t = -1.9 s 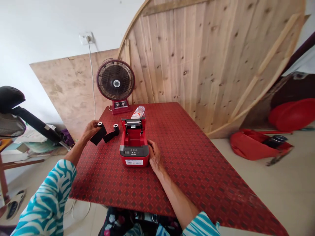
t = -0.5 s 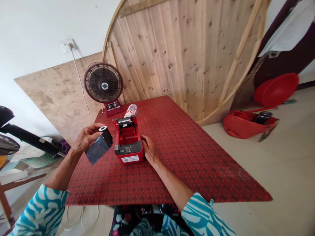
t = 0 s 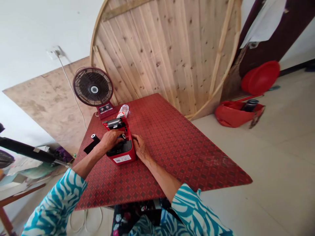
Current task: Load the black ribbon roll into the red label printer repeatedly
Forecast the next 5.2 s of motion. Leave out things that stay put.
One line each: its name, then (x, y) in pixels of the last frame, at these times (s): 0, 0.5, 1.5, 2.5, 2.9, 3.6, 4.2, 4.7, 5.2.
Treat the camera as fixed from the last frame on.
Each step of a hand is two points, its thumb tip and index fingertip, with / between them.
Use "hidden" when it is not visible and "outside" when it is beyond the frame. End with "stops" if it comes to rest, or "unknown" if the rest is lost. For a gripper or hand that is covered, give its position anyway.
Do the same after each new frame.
black ribbon roll with white core: (121, 136) (120, 141) (115, 143) hidden hidden hidden hidden (115, 143) (115, 143)
left hand: (122, 139)/(125, 136) (118, 139)/(120, 136) (118, 159)/(121, 158) (119, 161)/(122, 159) (108, 150)/(108, 144) (114, 145)/(112, 137) (112, 152)/(111, 140) stops
right hand: (134, 140)/(130, 136) (134, 140)/(130, 136) (136, 140)/(133, 136) (131, 134)/(128, 135) (132, 140)/(131, 142) (133, 140)/(132, 132) (138, 141)/(135, 137) stops

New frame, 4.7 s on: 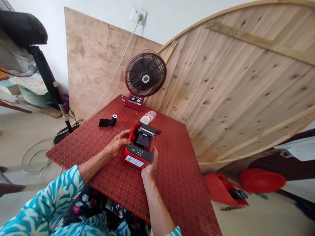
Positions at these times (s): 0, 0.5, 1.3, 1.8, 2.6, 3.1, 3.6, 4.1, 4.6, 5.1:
black ribbon roll with white core: (114, 119) (114, 119) (114, 119) (114, 119) (114, 119) (114, 119) (114, 114) (143, 135) (138, 136) (144, 142)
black ribbon roll with white core: (143, 141) (143, 141) (141, 137) (148, 133) (128, 120) stops
left hand: (129, 144)/(133, 132) (129, 142)/(134, 134) (137, 139)/(141, 137) (138, 134)/(144, 129) (126, 121)/(126, 117) (114, 115)/(113, 110) (117, 115)/(115, 112) (140, 138)/(144, 135) (138, 139)/(139, 140) (140, 144)/(141, 144)

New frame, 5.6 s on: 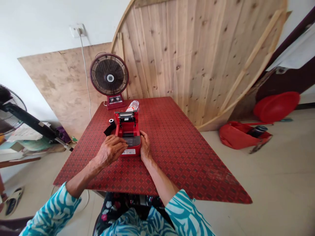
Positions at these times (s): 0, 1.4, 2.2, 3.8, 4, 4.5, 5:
black ribbon roll with white core: (128, 136) hidden hidden (126, 132) (126, 131) (125, 128) (95, 129)
left hand: (126, 147)/(128, 147) (117, 133)/(115, 127) (117, 141)/(118, 129) (128, 135)/(132, 135) (127, 135)/(130, 136) (122, 130)/(125, 124) (97, 130)/(95, 126)

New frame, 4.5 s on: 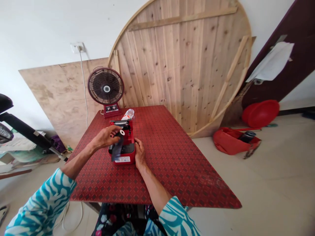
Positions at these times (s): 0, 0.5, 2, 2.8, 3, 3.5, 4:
black ribbon roll with white core: (120, 135) (91, 137) hidden (98, 138) stops
black ribbon roll with white core: (108, 132) (108, 132) (114, 135) (124, 138) (123, 141) (125, 142) (122, 143)
left hand: (117, 138)/(121, 131) (94, 138)/(92, 134) (114, 138)/(116, 132) (124, 142)/(126, 141) (125, 139)/(126, 138) (123, 145)/(124, 145) (120, 156)/(124, 154)

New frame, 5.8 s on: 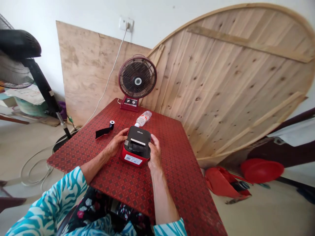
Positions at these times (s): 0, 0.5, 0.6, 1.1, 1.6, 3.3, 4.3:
black ribbon roll with white core: hidden hidden hidden (136, 143) (137, 141) (122, 119) (123, 122)
left hand: (128, 139)/(130, 129) (125, 143)/(130, 129) (125, 143)/(130, 129) (126, 143)/(131, 131) (137, 139)/(140, 141) (119, 119)/(122, 115) (112, 128)/(113, 125)
right hand: (149, 142)/(151, 135) (150, 145)/(149, 141) (150, 146)/(148, 141) (150, 146)/(148, 141) stops

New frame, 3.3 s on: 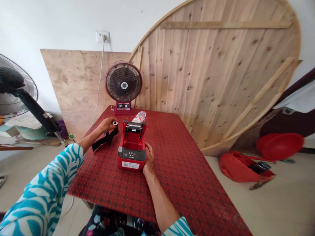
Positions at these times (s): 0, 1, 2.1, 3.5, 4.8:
black ribbon roll with white core: (107, 136) (107, 135) (135, 140) (135, 146) (130, 148)
left hand: (113, 127)/(116, 123) (107, 138)/(109, 134) (133, 143)/(135, 137) (132, 149)/(134, 150) (128, 162)/(132, 162)
right hand: (146, 148)/(144, 143) (145, 147)/(144, 143) (145, 146)/(143, 142) (145, 147)/(143, 142) (150, 127)/(146, 124)

